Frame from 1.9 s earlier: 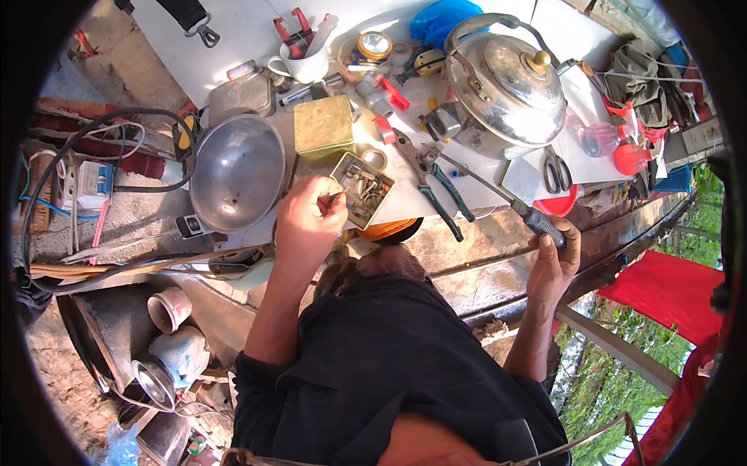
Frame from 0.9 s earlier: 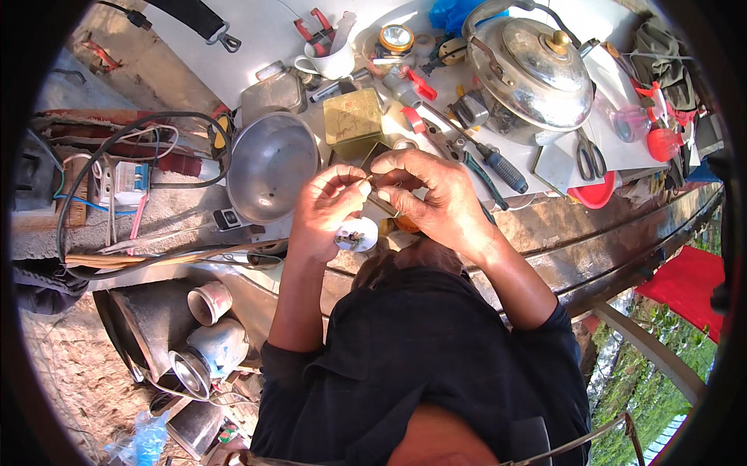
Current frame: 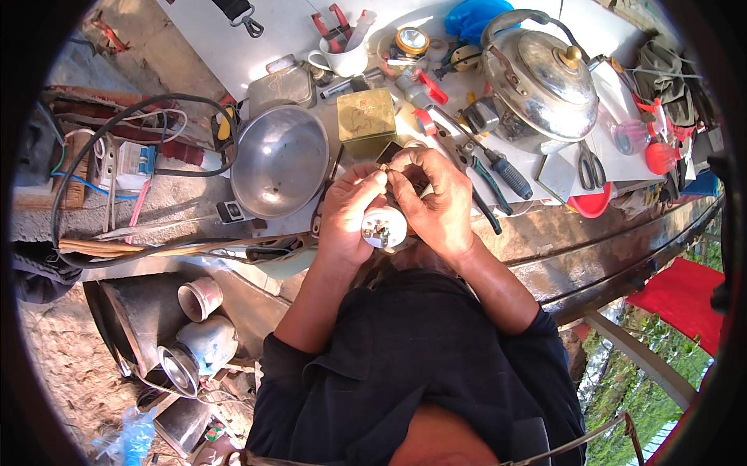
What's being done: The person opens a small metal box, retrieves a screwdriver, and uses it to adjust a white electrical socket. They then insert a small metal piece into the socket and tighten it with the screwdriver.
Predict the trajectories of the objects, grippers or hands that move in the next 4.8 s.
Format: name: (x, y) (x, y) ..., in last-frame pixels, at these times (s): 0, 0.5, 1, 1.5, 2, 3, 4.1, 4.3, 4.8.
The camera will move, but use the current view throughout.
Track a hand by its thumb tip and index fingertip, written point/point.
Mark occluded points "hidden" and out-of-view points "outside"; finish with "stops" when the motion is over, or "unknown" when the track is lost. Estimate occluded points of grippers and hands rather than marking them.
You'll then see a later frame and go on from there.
round white electrical socket: (383, 227) (387, 237) (373, 230) (376, 227) (376, 229) (366, 280) (362, 319) (364, 321) (374, 317)
small metal piece: (384, 168) (388, 178) (383, 174) (384, 174) (399, 171) (388, 221) (393, 276) (394, 281) (398, 275)
left hand: (379, 172)/(381, 168) (382, 183)/(384, 176) (375, 181)/(378, 174) (380, 177)/(385, 173) (375, 173)/(388, 169) (371, 228)/(373, 221) (382, 280)/(383, 273) (383, 284)/(385, 278) (391, 273)/(395, 271)
right hand: (399, 174)/(400, 168) (395, 184)/(406, 180) (398, 176)/(393, 159) (396, 185)/(392, 168) (410, 173)/(406, 159) (403, 219)/(394, 213) (404, 278)/(398, 265) (403, 284)/(396, 279) (409, 280)/(407, 267)

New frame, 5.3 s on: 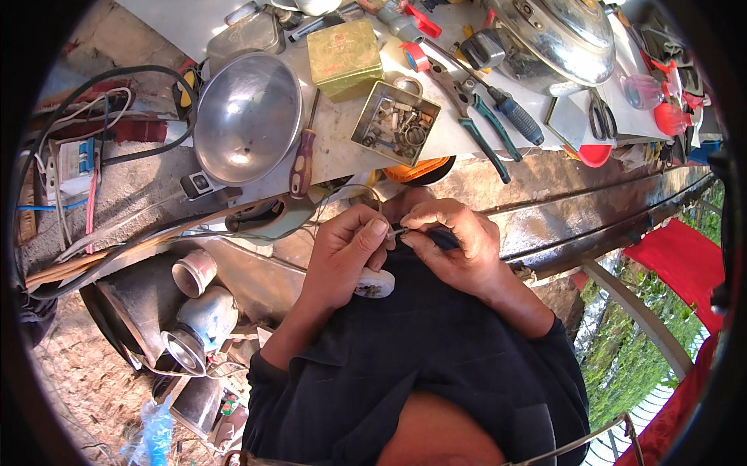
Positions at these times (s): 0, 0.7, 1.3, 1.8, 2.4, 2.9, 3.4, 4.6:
left hand: (388, 233)/(386, 229) (380, 214)/(382, 224) (388, 230)/(385, 232) (389, 233)/(390, 236) (387, 242)/(384, 229) (389, 228)/(394, 230) (389, 228)/(396, 225) (390, 236)/(391, 232)
right hand: (408, 235)/(415, 214) (402, 239)/(410, 224) (406, 238)/(409, 227) (402, 246)/(409, 232) (401, 250)/(409, 238) (404, 244)/(409, 234) (403, 241)/(406, 235) (398, 245)/(403, 236)

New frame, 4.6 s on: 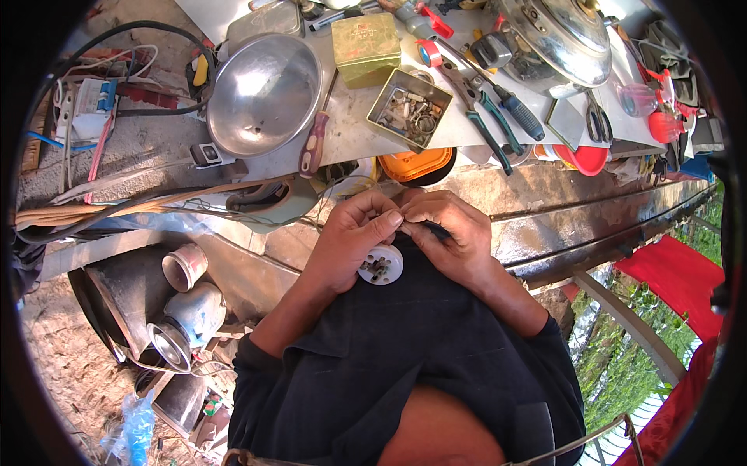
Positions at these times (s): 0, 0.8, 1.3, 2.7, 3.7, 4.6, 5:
round white electrical socket: (381, 264) (382, 268) (381, 266) (387, 254) (388, 251) (386, 248) (385, 236)
small metal piece: (403, 220) (403, 228) (403, 227) hidden (389, 244) (385, 244) (384, 240)
left hand: (399, 215)/(399, 213) (399, 220)/(399, 220) (397, 227)/(396, 222) (384, 230)/(402, 198) (381, 246)/(384, 203) (376, 247)/(378, 217) (374, 246)/(378, 205)
right hand: (406, 225)/(412, 213) (406, 234)/(411, 223) (405, 230)/(410, 221) (424, 215)/(412, 202) (396, 247)/(394, 227) (393, 250)/(398, 233) (394, 245)/(397, 223)

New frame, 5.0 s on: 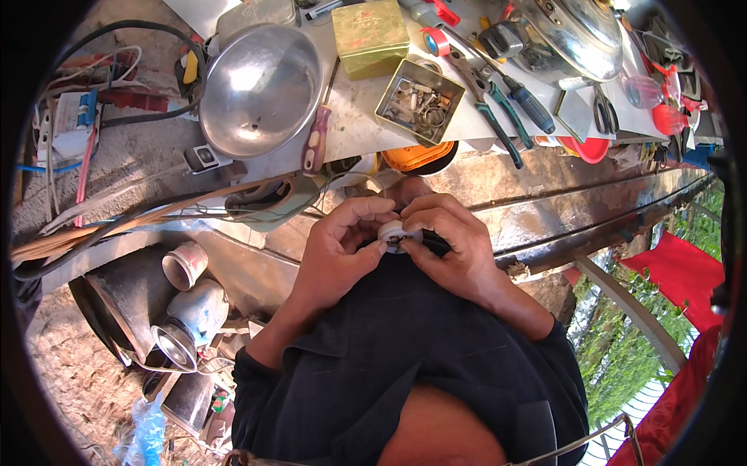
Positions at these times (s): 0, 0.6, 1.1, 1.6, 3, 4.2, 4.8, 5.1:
round white electrical socket: (397, 236) (392, 239) (394, 241) (403, 254) (400, 255) (394, 257) (395, 262) (397, 265)
small metal piece: (396, 241) (394, 241) (394, 242) (413, 220) (406, 220) (408, 219) (411, 226) (413, 228)
left hand: (386, 247)/(388, 203) (389, 253)/(386, 201) (391, 251)/(394, 210) (402, 229)/(407, 224) (401, 231)/(397, 217) (399, 224)/(398, 219) (400, 228)/(397, 229) (400, 227)/(398, 234)
right hand: (406, 244)/(409, 224) (405, 241)/(402, 228) (411, 247)/(410, 240) (426, 223)/(423, 214) (413, 224)/(411, 215) (411, 227)/(415, 216) (415, 231)/(416, 224) (415, 233)/(419, 225)

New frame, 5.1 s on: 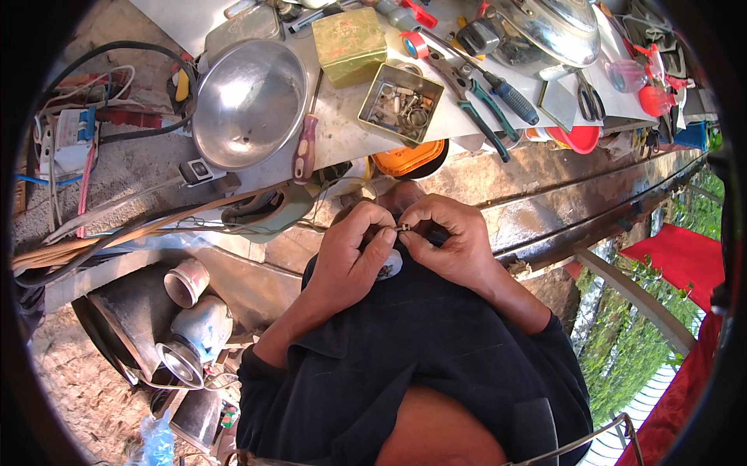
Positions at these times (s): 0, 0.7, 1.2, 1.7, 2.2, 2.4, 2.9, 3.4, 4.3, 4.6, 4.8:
round white electrical socket: (390, 264) (390, 267) (394, 272) (395, 271) (397, 272) (396, 270) (395, 270) (397, 275) (402, 277) stops
small metal piece: (403, 227) (405, 233) (406, 237) (409, 236) (409, 241) (406, 238) (406, 237) (407, 244) stops
left hand: (390, 227)/(389, 234) (392, 233)/(388, 239) (395, 237)/(391, 243) (396, 237)/(393, 243) (398, 237)/(393, 243) (398, 231)/(392, 240) (397, 237)/(392, 239) (400, 235)/(394, 243) (404, 237)/(401, 248) (405, 242)/(402, 245) (408, 250)/(403, 250)
right hand: (406, 233)/(409, 224) (410, 236)/(413, 229) (409, 243)/(413, 233) (413, 240)/(418, 230) (411, 248)/(413, 237) (408, 245)/(411, 233) (410, 247)/(410, 232) (411, 252)/(408, 233) (417, 244)/(418, 236) (420, 249)/(425, 238) (418, 251)/(424, 241)

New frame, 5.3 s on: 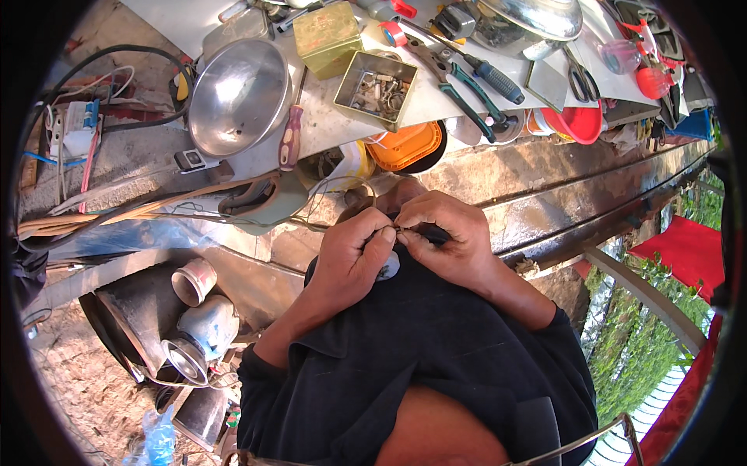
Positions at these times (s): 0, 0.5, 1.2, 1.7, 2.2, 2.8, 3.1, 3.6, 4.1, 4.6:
round white electrical socket: (389, 266) (389, 266) (391, 264) (392, 259) (389, 256) (387, 253) (386, 252) (388, 251) (378, 249) (371, 251)
small metal piece: (397, 228) (395, 228) (396, 223) (393, 225) (390, 224) (389, 223) (386, 223) (397, 222) (391, 218) (388, 214)
left hand: (391, 232)/(387, 239) (389, 226)/(388, 236) (394, 240)/(391, 215) (393, 237)/(389, 221) (389, 232)/(384, 221) (386, 234)/(380, 223) (384, 233)/(378, 221) (386, 232)/(373, 224) (381, 223)/(370, 214) (377, 221)/(374, 207)

